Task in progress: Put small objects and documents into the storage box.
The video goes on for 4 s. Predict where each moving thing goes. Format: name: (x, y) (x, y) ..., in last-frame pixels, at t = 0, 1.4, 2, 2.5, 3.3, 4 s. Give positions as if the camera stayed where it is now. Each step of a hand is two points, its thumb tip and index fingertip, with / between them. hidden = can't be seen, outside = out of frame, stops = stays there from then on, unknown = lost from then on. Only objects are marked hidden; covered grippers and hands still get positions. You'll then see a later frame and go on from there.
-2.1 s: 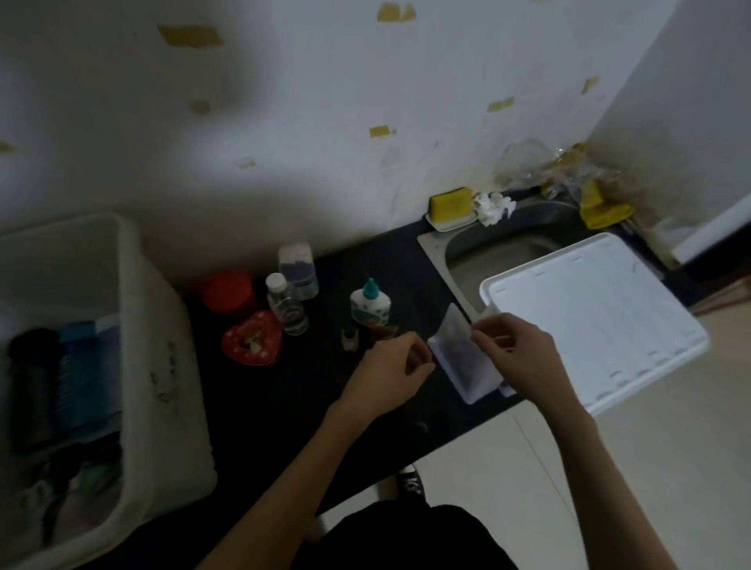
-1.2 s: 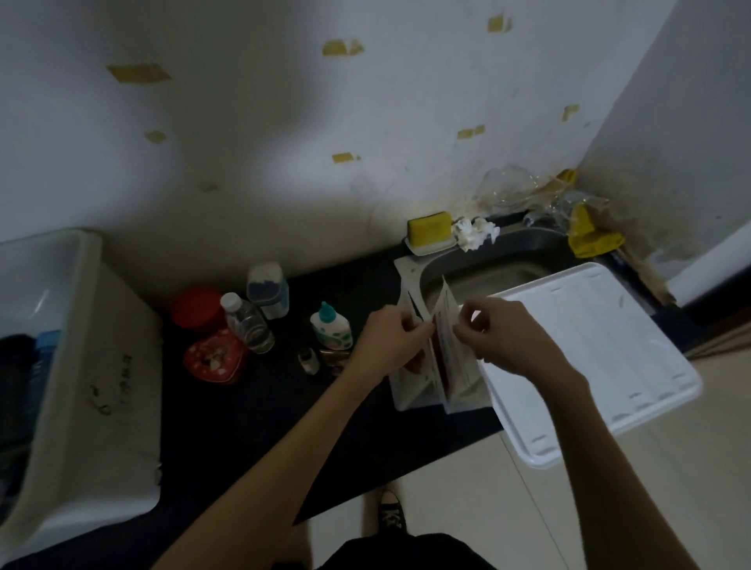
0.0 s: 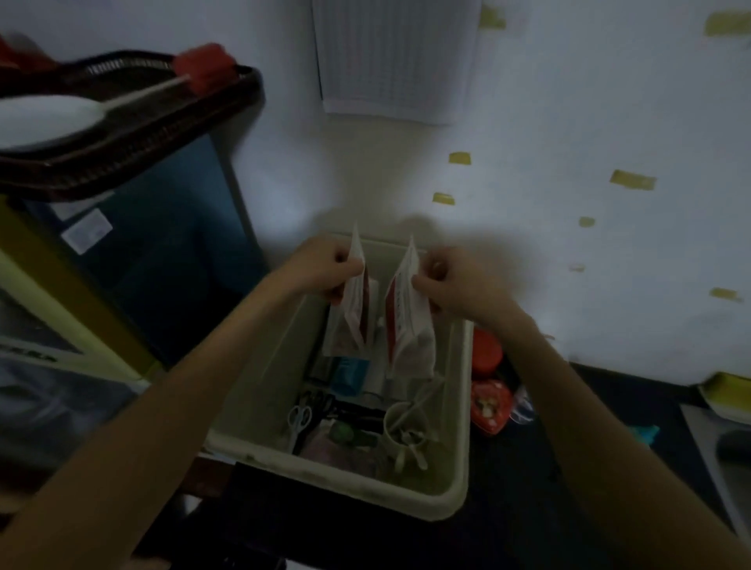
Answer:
white pouch with red print: (349, 306) (332, 313) (338, 306) stops
white pouch with red print: (408, 317) (359, 321) stops
small white bottle with dark cap: (583, 466) (583, 466) (583, 466) (586, 469) (591, 422) (345, 354)
gold tube: (635, 491) (635, 491) (635, 491) (646, 494) (657, 424) (418, 342)
left hand: (358, 261)/(355, 277) (340, 289)/(317, 300) (571, 355)/(551, 348) (604, 496)/(606, 452) (628, 415)/(614, 405) (361, 351)/(357, 333)
right hand: (416, 276)/(423, 283) (371, 284)/(379, 310) (654, 365)/(647, 375) (648, 514)/(653, 484) (676, 409)/(672, 399) (423, 328)/(426, 323)

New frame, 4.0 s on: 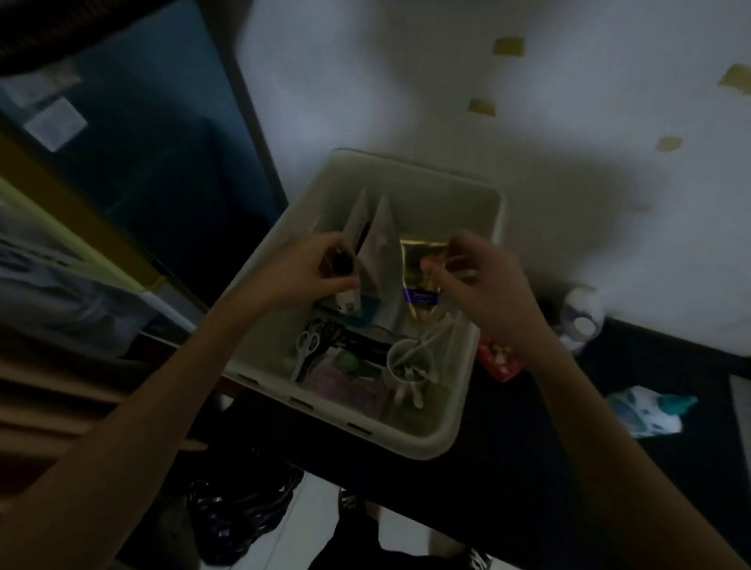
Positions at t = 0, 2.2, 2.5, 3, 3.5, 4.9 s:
small white bottle with dark cap: (345, 284) (280, 369) stops
gold tube: (421, 279) hidden (381, 401) hidden hidden hidden
white bottle with teal cap: (649, 413) (649, 413) (649, 413) (649, 413) (657, 412) (347, 297)
left hand: (359, 283)/(356, 263) (274, 363)/(280, 356) (348, 322)/(357, 307) (625, 410)/(632, 387) (656, 437)/(648, 389) (346, 323)/(352, 293)
right hand: (427, 263)/(434, 257) (380, 373)/(387, 374) (416, 329)/(417, 328) (691, 411)/(706, 402) (674, 416)/(672, 399) (340, 302)/(348, 286)

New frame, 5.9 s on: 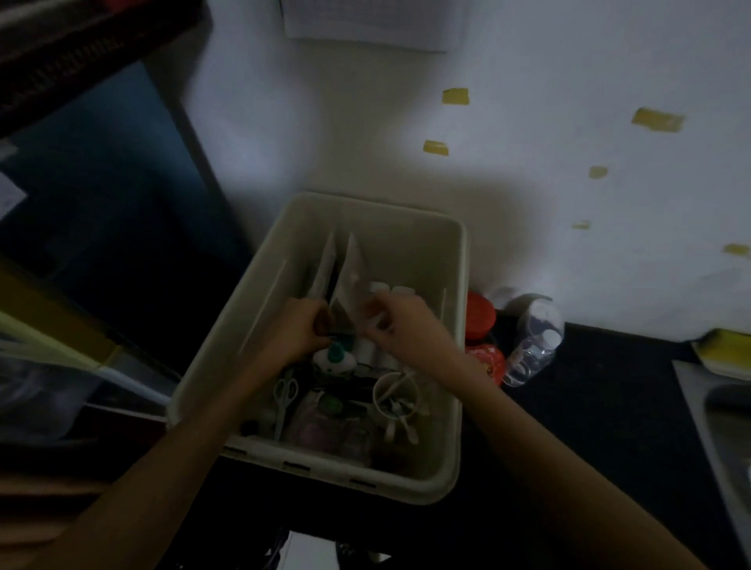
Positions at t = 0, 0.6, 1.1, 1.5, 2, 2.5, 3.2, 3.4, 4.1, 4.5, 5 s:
red heart-shaped tin: (487, 363) (487, 363) (490, 368) (529, 379) (508, 284) (397, 281) (399, 287) (394, 288) (399, 302) stops
round red container: (479, 316) (479, 316) (479, 316) (479, 316) (479, 316) (479, 316) (479, 316) (479, 316) (479, 316) (490, 313) (528, 287)
left hand: (331, 344)/(329, 327) (517, 371)/(503, 345) (502, 406)/(475, 341) (537, 428)/(511, 350) (537, 339)/(500, 234) (427, 297)/(413, 274) (390, 289)/(380, 275) (408, 299)/(386, 276) (502, 304)/(497, 280) (485, 335)/(474, 291) (538, 321)/(511, 278)
right hand: (361, 328)/(365, 310) (537, 315)/(539, 307) (547, 324)/(543, 316) (560, 374)/(564, 364) (527, 273)/(523, 259) (397, 273)/(417, 273) (399, 302)/(395, 287) (400, 288)/(401, 278) (522, 297)/(520, 301) (513, 316)/(511, 312) (546, 281)/(547, 292)

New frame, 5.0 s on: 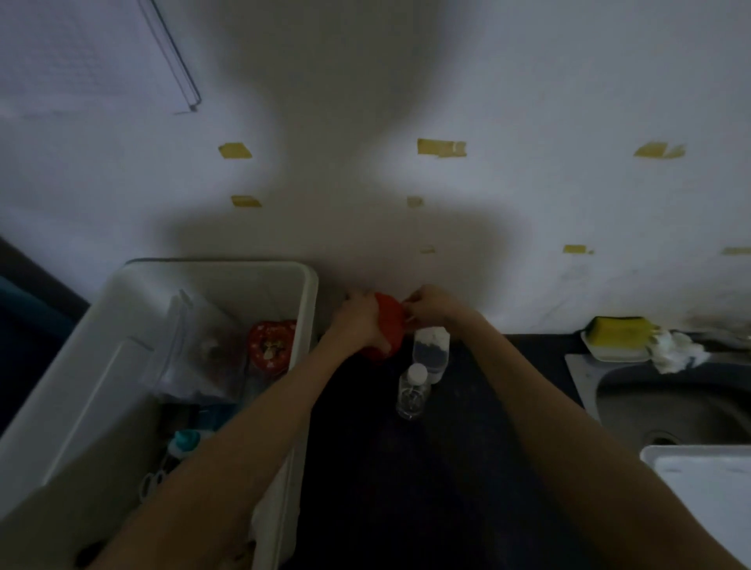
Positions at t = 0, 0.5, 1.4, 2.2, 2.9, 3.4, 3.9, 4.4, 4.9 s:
round red container: (384, 324) (272, 291) (253, 329) (262, 335) stops
clear bottle with white cap: (413, 391) (413, 391) (413, 391) (408, 397) (220, 325) (86, 398) (109, 438) (122, 441) (112, 439)
left hand: (397, 359)/(376, 313) (282, 325)/(261, 242) (267, 361)/(242, 299) (382, 399)/(380, 368) (230, 338)/(218, 279) (90, 409)/(83, 353) (109, 413)/(94, 422) (91, 425)/(96, 416) (200, 372)/(189, 335)
right hand: (401, 315)/(408, 324) (282, 274)/(297, 276) (249, 337)/(259, 325) (411, 391)/(409, 370) (176, 293)/(195, 250) (41, 375)/(61, 345) (86, 430)/(106, 402) (101, 436)/(122, 409) (244, 343)/(250, 329)

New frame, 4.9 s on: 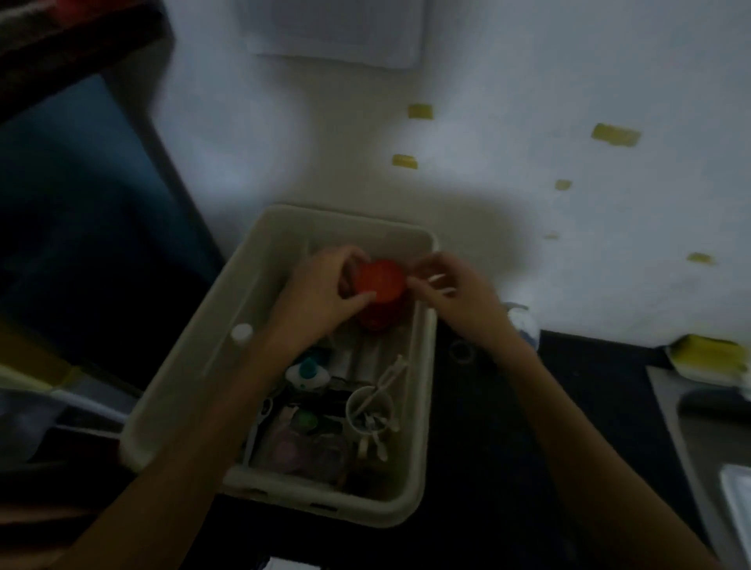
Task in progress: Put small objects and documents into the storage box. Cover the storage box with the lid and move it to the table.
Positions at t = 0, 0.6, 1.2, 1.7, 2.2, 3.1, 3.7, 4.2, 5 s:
small clear plastic container: (523, 327) (521, 331) (541, 318) (386, 269) (360, 325) (375, 341) (375, 341) hidden hidden
white ribbed plastic lid: (739, 499) (739, 499) (739, 499) (739, 499) (739, 499) (739, 499) (739, 499) (739, 499) outside
left hand: (376, 299)/(368, 266) (550, 361)/(499, 325) (552, 344)/(529, 300) (375, 303)/(379, 239) (351, 334)/(348, 305) (370, 336)/(365, 314) (654, 508)/(652, 493) outside outside
right hand: (411, 282)/(414, 271) (527, 318)/(536, 303) (565, 281)/(561, 297) (403, 291)/(401, 239) (368, 338)/(376, 317) (391, 323)/(400, 303) (746, 536)/(747, 520) outside outside

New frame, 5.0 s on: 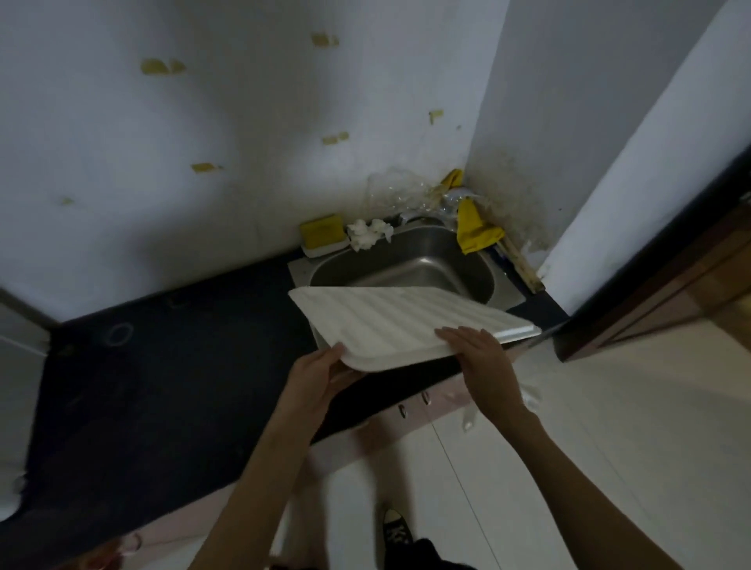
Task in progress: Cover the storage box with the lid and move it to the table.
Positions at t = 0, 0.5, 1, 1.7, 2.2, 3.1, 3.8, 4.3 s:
white ribbed plastic lid: (405, 324) (227, 223) outside outside outside outside outside outside
large white plastic storage box: (18, 405) (18, 405) (18, 405) (18, 405) (18, 405) (18, 405) (18, 405) outside
left hand: (345, 348)/(354, 349) (147, 268)/(144, 295) outside outside outside outside outside outside
right hand: (456, 355)/(442, 331) (326, 198)/(325, 204) outside/(12, 234) outside outside outside outside outside

